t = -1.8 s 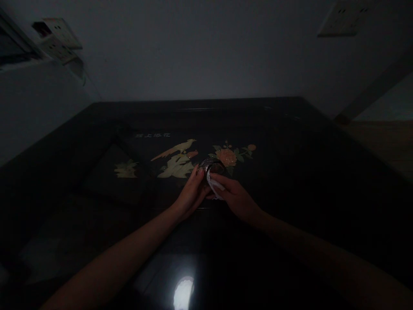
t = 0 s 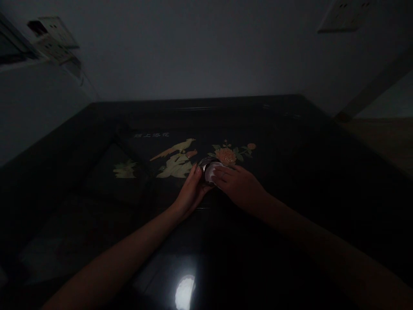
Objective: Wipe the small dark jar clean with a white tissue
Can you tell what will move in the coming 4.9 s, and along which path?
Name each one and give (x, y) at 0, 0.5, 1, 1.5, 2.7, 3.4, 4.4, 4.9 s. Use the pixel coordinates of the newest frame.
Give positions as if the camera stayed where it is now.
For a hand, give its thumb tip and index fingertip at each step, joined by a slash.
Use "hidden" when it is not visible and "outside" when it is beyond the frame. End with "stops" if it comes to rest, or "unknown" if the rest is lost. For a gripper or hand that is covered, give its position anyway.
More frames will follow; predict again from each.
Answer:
white tissue: (214, 172) (216, 179) (216, 180) (214, 171) (216, 174) (218, 175) (214, 176) (217, 180)
left hand: (203, 167)/(207, 162) (203, 167)/(208, 165) (205, 168)/(208, 164) (202, 166)/(208, 163) (198, 166)/(203, 155) (206, 176)/(214, 172) (198, 166)/(212, 165) (207, 174)/(207, 157)
right hand: (220, 183)/(209, 180) (219, 190)/(201, 182) (216, 189)/(202, 183) (221, 185)/(209, 181) (224, 184)/(209, 184) (222, 184)/(203, 178) (222, 188)/(213, 186) (215, 189)/(200, 177)

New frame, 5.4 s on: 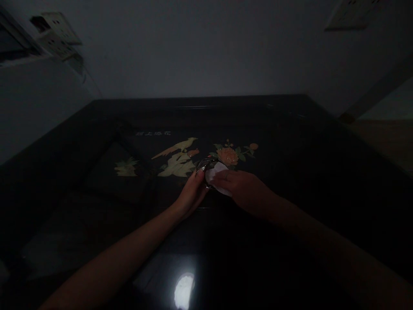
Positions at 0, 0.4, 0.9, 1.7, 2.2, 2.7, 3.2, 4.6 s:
left hand: (205, 168)/(213, 161) (206, 166)/(215, 164) (204, 170)/(210, 156) (203, 170)/(217, 167) (204, 168)/(214, 164) (203, 171)/(207, 157) (200, 168)/(216, 174) (201, 167)/(212, 164)
right hand: (225, 186)/(210, 183) (223, 185)/(216, 181) (220, 189)/(203, 176) (223, 187)/(217, 186) (225, 187)/(214, 186) (219, 190)/(202, 182) (224, 188)/(216, 187) (223, 187)/(211, 184)

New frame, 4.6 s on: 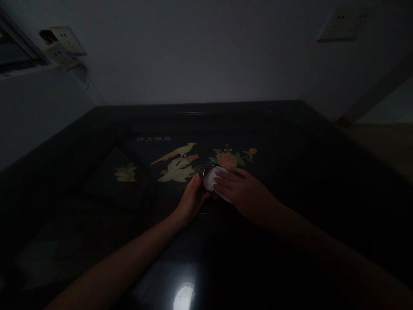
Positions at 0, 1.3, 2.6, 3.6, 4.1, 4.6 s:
right hand: (222, 193)/(211, 190) (218, 194)/(207, 182) (210, 201)/(209, 187) (203, 207)/(200, 182) (203, 203)/(200, 182) (208, 207)/(204, 197)

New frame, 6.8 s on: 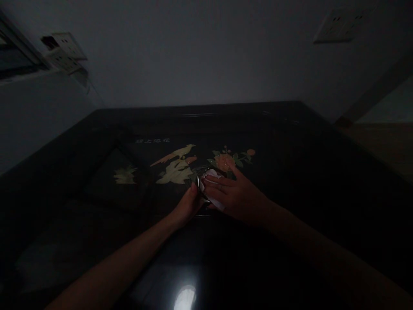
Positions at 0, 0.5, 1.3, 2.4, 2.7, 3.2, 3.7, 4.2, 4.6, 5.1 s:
white tissue: (212, 186) (214, 189) (215, 183) (212, 185) (214, 186) (214, 184) (213, 184) (244, 151) (238, 159) (232, 163)
left hand: (198, 181)/(214, 181) (196, 175)/(216, 177) (202, 182)/(215, 180) (203, 175)/(217, 177) (202, 175)/(216, 176) (202, 175)/(215, 177) (202, 176)/(213, 175) (196, 171)/(212, 171) (197, 177)/(209, 172) (200, 182)/(208, 173)
right hand: (208, 202)/(199, 192) (212, 206)/(205, 200) (210, 195)/(206, 181) (202, 207)/(200, 184) (208, 196)/(204, 181) (209, 195)/(206, 180) (211, 194)/(204, 179) (243, 150)/(234, 146) (238, 157)/(234, 146) (231, 163)/(229, 156)

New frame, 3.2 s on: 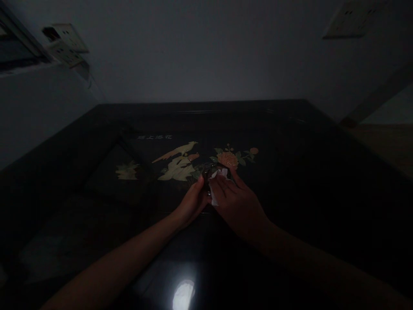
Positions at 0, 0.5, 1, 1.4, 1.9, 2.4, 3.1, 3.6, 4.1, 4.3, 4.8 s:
small dark glass jar: (215, 179) (215, 179) (211, 175) (209, 177) (208, 177) (207, 178) (213, 183) (215, 188) (214, 182) (215, 174) (218, 177)
white tissue: (217, 183) (217, 182) (250, 150) (242, 158) (236, 162) (238, 164) (232, 174) (221, 183) (210, 164) (200, 171) (199, 165)
left hand: (206, 173)/(219, 176) (205, 174)/(216, 174) (199, 169)/(215, 169) (201, 175)/(213, 170) (203, 181)/(212, 171) (201, 185)/(214, 171) (208, 194)/(214, 173) (210, 196)/(218, 178) (199, 173)/(202, 166) (198, 170)/(191, 163) (205, 173)/(205, 165)
right hand: (212, 194)/(209, 178) (214, 192)/(207, 177) (250, 149)/(239, 145) (243, 155)/(239, 144) (235, 162)/(233, 154) (237, 162)/(235, 157) (243, 156)/(244, 152) (227, 182)/(212, 175) (224, 178)/(219, 172) (227, 176)/(223, 168) (224, 183)/(220, 172)

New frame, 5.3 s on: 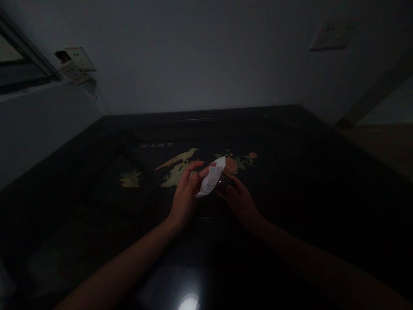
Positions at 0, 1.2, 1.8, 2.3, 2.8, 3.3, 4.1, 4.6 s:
small dark glass jar: (221, 183) (220, 194) (213, 194) (219, 194) (218, 196) (218, 198) (220, 196) (213, 197)
white tissue: (212, 177) (211, 191) (203, 181) (215, 181) (215, 189) (211, 190) (214, 189) (204, 188)
left hand: (199, 172)/(203, 163) (212, 194)/(221, 176) (204, 180)/(214, 176) (216, 193)/(226, 180) (213, 190)/(223, 178) (209, 188)/(220, 178) (208, 191)/(217, 175) (199, 180)/(213, 174)
right hand: (226, 186)/(223, 176) (213, 202)/(213, 185) (217, 200)/(214, 185) (214, 196)/(214, 185) (213, 200)/(214, 187) (215, 200)/(209, 186) (211, 203)/(213, 185) (212, 206)/(213, 189)

